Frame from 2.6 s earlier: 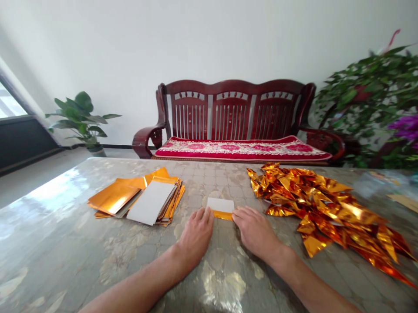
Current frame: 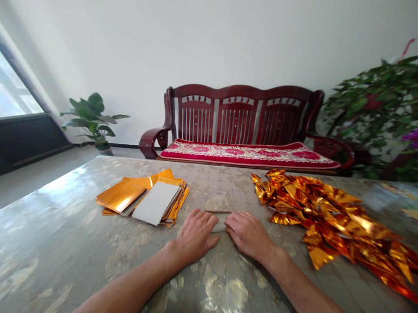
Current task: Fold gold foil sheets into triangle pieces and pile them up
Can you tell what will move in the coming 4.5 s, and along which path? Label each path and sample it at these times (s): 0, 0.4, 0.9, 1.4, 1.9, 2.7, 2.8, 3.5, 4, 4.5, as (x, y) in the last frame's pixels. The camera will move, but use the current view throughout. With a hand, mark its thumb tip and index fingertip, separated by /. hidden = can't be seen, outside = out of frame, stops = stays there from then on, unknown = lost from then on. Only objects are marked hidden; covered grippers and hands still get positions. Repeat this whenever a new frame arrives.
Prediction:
left hand: (217, 236)/(216, 226) (214, 221)/(213, 226) (211, 217)/(209, 220) (209, 214)/(205, 218) (208, 214)/(205, 218) (208, 215)/(203, 217) (208, 214)/(202, 217) (206, 214)/(201, 212) (207, 214)/(205, 213) (218, 227)/(226, 220)
right hand: (229, 227)/(229, 228) (226, 227)/(227, 221) (229, 214)/(229, 219) (229, 215)/(230, 219) (230, 213)/(231, 218) (230, 214)/(232, 218) (230, 213)/(232, 218) (231, 213)/(233, 218) stops

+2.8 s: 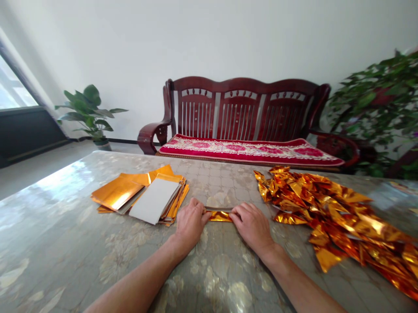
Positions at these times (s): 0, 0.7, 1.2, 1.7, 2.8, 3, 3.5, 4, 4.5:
left hand: (209, 213)/(203, 216) (207, 213)/(201, 210) (208, 213)/(205, 212) (220, 227)/(228, 220) (212, 233)/(219, 219) (206, 232)/(213, 219) (219, 238)/(224, 233) (215, 227)/(221, 229) (221, 224)/(218, 228)
right hand: (233, 212)/(234, 217) (233, 212)/(235, 218) (232, 213)/(235, 217) (232, 212)/(235, 214) (228, 235)/(224, 219) (230, 233)/(225, 218) (239, 222)/(233, 218) (230, 224)/(230, 230) (230, 223)/(229, 226)

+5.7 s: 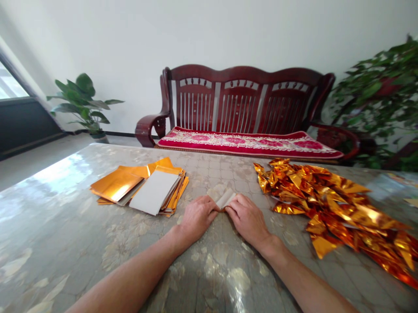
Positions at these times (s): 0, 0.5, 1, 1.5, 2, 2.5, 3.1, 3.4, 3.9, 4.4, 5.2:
left hand: (216, 211)/(218, 213) (216, 211)/(218, 213) (220, 209)/(216, 213) (216, 206)/(216, 210) (218, 207)/(217, 213) (220, 208)/(217, 212) (219, 208)/(215, 209) (216, 206)/(215, 208) (214, 213)/(224, 213) (219, 218)/(220, 219) (228, 222)/(226, 223)
right hand: (228, 206)/(228, 211) (228, 206)/(229, 209) (230, 206)/(230, 210) (228, 208)/(229, 212) (230, 205)/(230, 211) (232, 206)/(231, 211) (230, 206)/(229, 206) (229, 206)/(229, 205) (230, 206)/(229, 204) (233, 205)/(234, 203) (238, 201)/(236, 200)

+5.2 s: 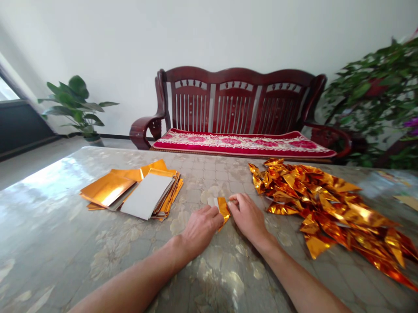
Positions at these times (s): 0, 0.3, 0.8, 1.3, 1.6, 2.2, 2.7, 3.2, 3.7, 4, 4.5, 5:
gold foil sheet with white backing: (222, 208) (220, 208) (222, 210) (222, 211) (221, 211) (220, 216) (220, 217) stops
left hand: (222, 224)/(220, 226) (222, 222)/(223, 220) (222, 224)/(225, 221) (222, 225)/(223, 220) (221, 225)/(224, 220) (220, 226)/(220, 215) (221, 226)/(219, 213) (221, 226)/(219, 213) (221, 226)/(216, 212) stops
right hand: (232, 202)/(231, 201) (230, 204)/(229, 203) (227, 205)/(226, 203) (228, 203)/(225, 200) (223, 204)/(223, 205) (223, 206)/(217, 204) (221, 209)/(217, 208) (221, 209)/(217, 209) (221, 210)/(218, 209) (221, 209)/(218, 209) (221, 210)/(218, 210) (222, 212)/(218, 212)

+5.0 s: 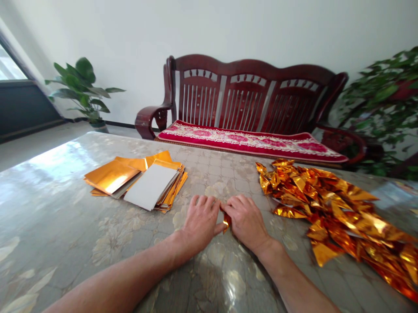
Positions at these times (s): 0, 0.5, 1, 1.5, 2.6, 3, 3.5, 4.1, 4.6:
gold foil sheet with white backing: (225, 217) (227, 216) (228, 214) (225, 208) stops
left hand: (224, 223)/(219, 206) (225, 222)/(226, 206) (228, 222)/(228, 216) (216, 211)/(221, 207) (219, 211)/(217, 214) (225, 235)/(224, 214) (226, 235)/(224, 216) (228, 234)/(231, 217) (225, 230)/(230, 217)
right hand: (226, 210)/(222, 209) (236, 207)/(228, 214) (240, 209)/(232, 216) (237, 211)/(232, 219) (238, 214)/(231, 218) (236, 211)/(225, 212) (236, 210)/(225, 213) (233, 209)/(226, 201) (232, 204)/(227, 193)

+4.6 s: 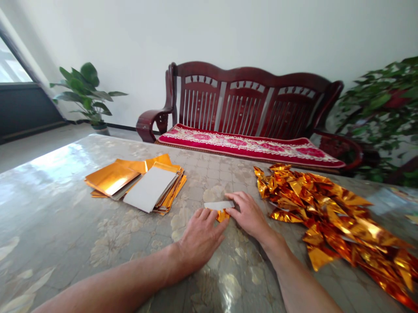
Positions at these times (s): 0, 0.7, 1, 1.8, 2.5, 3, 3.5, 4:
left hand: (222, 233)/(227, 220) (215, 213)/(218, 200) (215, 214)/(215, 196) (215, 211)/(213, 209) (212, 218)/(212, 218) (216, 214)/(210, 217) (217, 217)/(211, 213) (214, 208)/(213, 204)
right hand: (229, 208)/(225, 196) (230, 208)/(224, 203) (230, 208)/(223, 201) (228, 209)/(227, 210) (231, 211)/(225, 212) (226, 210)/(229, 213) (228, 212)/(230, 212) (229, 210)/(227, 209)

